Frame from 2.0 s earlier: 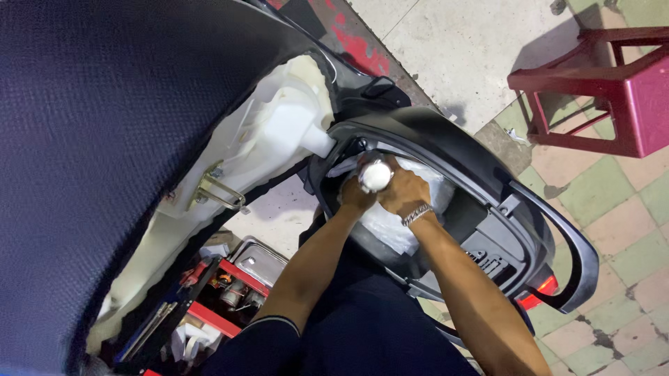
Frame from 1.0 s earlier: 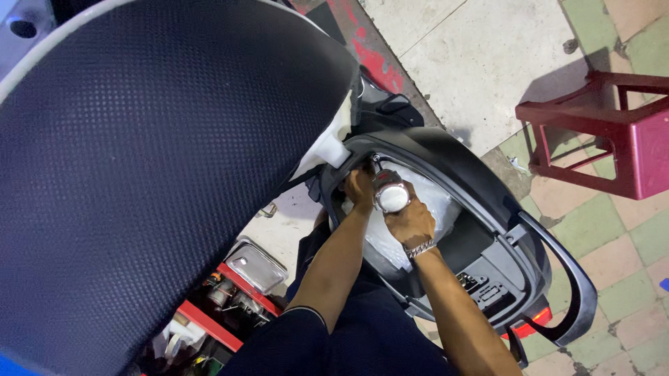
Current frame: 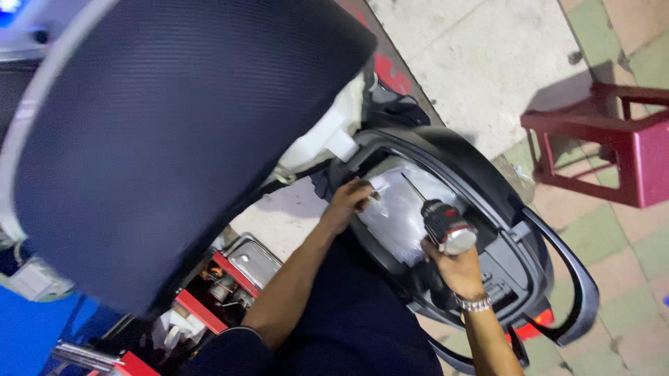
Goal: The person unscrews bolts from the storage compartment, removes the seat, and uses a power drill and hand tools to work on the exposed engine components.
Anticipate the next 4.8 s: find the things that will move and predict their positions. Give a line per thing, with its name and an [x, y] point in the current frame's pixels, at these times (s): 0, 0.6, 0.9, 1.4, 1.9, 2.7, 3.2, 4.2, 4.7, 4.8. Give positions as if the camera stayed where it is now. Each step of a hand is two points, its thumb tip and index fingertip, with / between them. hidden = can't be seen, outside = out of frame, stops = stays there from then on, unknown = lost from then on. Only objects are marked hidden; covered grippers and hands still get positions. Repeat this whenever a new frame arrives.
red and black cordless drill: [447, 228] [458, 216] [420, 211] [389, 206] [368, 206] [373, 193] [440, 225] [361, 329] [345, 318] [343, 318]
black hinged scooter seat: [188, 141] [188, 141] [188, 141] [188, 141] [188, 141] [188, 141] [188, 141] [188, 141] [244, 164] [242, 164]
left hand: [370, 190]/[373, 190] [381, 176]/[373, 160] [412, 190]/[396, 175] [416, 190]/[404, 175] [419, 195]/[410, 181] [417, 177]/[410, 166] [385, 158]/[375, 154] [330, 176]/[332, 175] [329, 160]/[329, 156] [313, 188]/[297, 169]
right hand: [424, 245]/[431, 240] [433, 241]/[444, 227] [428, 239]/[428, 196] [395, 228]/[398, 183] [383, 221]/[383, 182] [388, 210]/[391, 171] [442, 249]/[451, 226] [372, 360]/[378, 316] [340, 340]/[368, 318] [341, 351]/[367, 324]

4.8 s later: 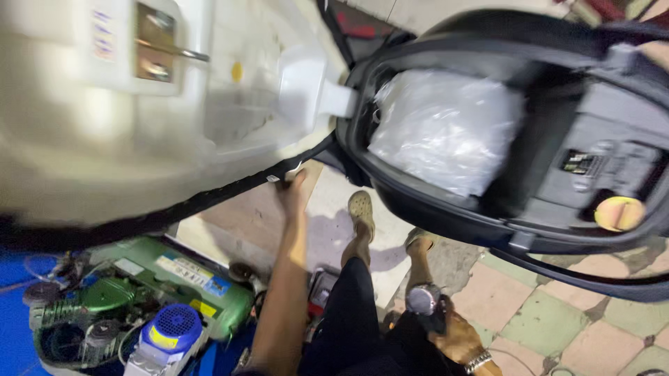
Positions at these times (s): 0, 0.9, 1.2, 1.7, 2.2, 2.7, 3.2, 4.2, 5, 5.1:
red and black cordless drill: [428, 307] [637, 292] [480, 129] [495, 109] stops
black hinged scooter seat: [157, 110] outside [463, 81] stops
left hand: [296, 154]/[278, 148] [571, 274]/[631, 257] [483, 266]/[486, 244] outside outside outside outside outside outside outside
right hand: [430, 336]/[448, 295] outside [557, 215]/[600, 146] outside outside outside outside outside outside outside

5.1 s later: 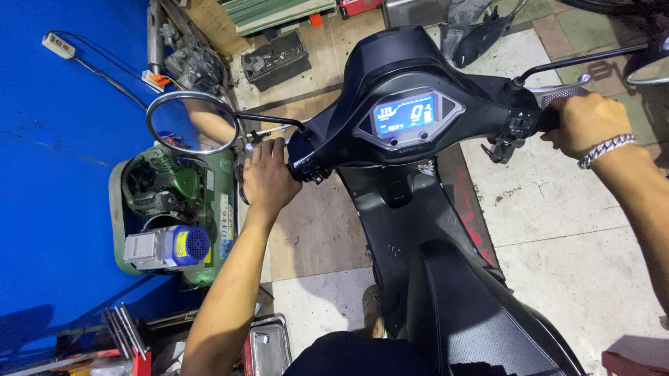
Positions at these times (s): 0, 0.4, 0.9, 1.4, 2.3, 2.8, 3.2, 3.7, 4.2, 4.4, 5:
red and black cordless drill: outside outside outside outside outside outside outside outside outside outside [470, 364]
left hand: [293, 174]/[281, 140] [294, 173]/[281, 140] [294, 171]/[281, 156] [293, 173]/[282, 136] [293, 172]/[282, 137] [336, 236]/[319, 210] outside outside outside/[428, 370] [408, 344]/[413, 335] [289, 178]/[273, 133]
right hand: [546, 139]/[557, 120] [535, 143]/[555, 77] [535, 132]/[544, 79] [537, 134]/[542, 82] [540, 135]/[547, 82] [507, 279]/[556, 262] outside outside outside outside [427, 160]/[441, 156]

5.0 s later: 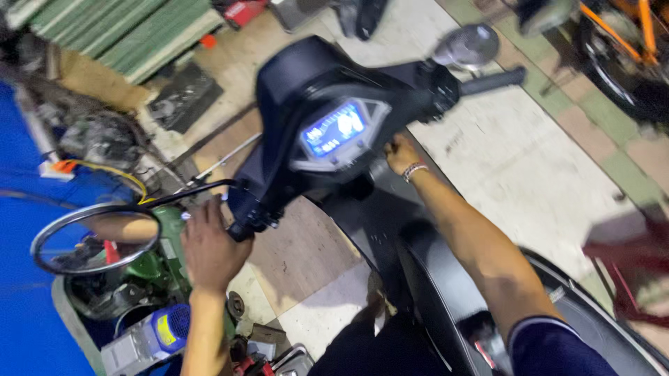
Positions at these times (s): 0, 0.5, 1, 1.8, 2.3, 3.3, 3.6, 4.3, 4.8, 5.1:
left hand: [251, 225]/[216, 189] [244, 212]/[220, 205] [241, 206]/[215, 196] [241, 206]/[214, 194] [241, 206]/[213, 193] [241, 208]/[228, 211] stops
right hand: [373, 149]/[384, 140] [432, 128]/[469, 59] [432, 127]/[454, 75] [430, 124]/[458, 69] [439, 125]/[450, 65] [454, 96]/[458, 77] stops

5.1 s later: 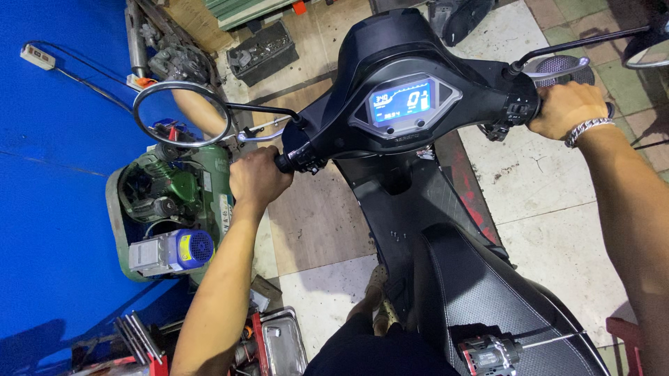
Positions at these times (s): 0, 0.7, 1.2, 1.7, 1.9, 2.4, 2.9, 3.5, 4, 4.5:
left hand: [288, 164]/[275, 164] [289, 163]/[275, 164] [289, 163]/[276, 163] [287, 164]/[277, 163] [287, 164]/[277, 162] [288, 161]/[277, 160] [287, 160]/[278, 160] [288, 162]/[278, 161] [289, 160]/[277, 159] [291, 161]/[274, 126]

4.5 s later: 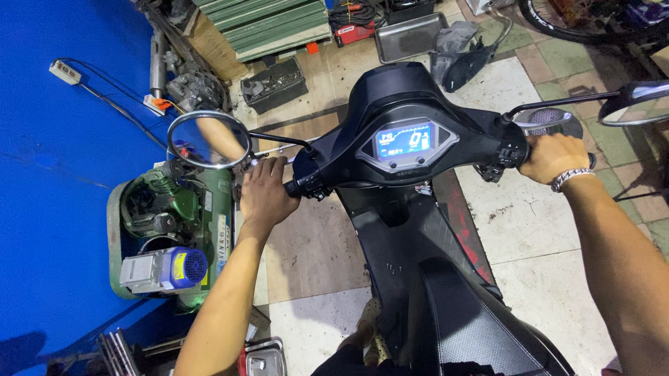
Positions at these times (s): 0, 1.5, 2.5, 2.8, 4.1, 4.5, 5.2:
red and black cordless drill: outside outside outside outside outside outside [428, 371]
left hand: [296, 190]/[283, 157] [297, 191]/[284, 159] [297, 189]/[285, 159] [297, 191]/[285, 160] [381, 327]/[383, 319] [384, 310]/[387, 303] outside/[415, 375]
right hand: [527, 168]/[530, 152] [521, 163]/[525, 117] [535, 165]/[540, 148] [535, 166]/[541, 146] outside outside outside/[454, 352]

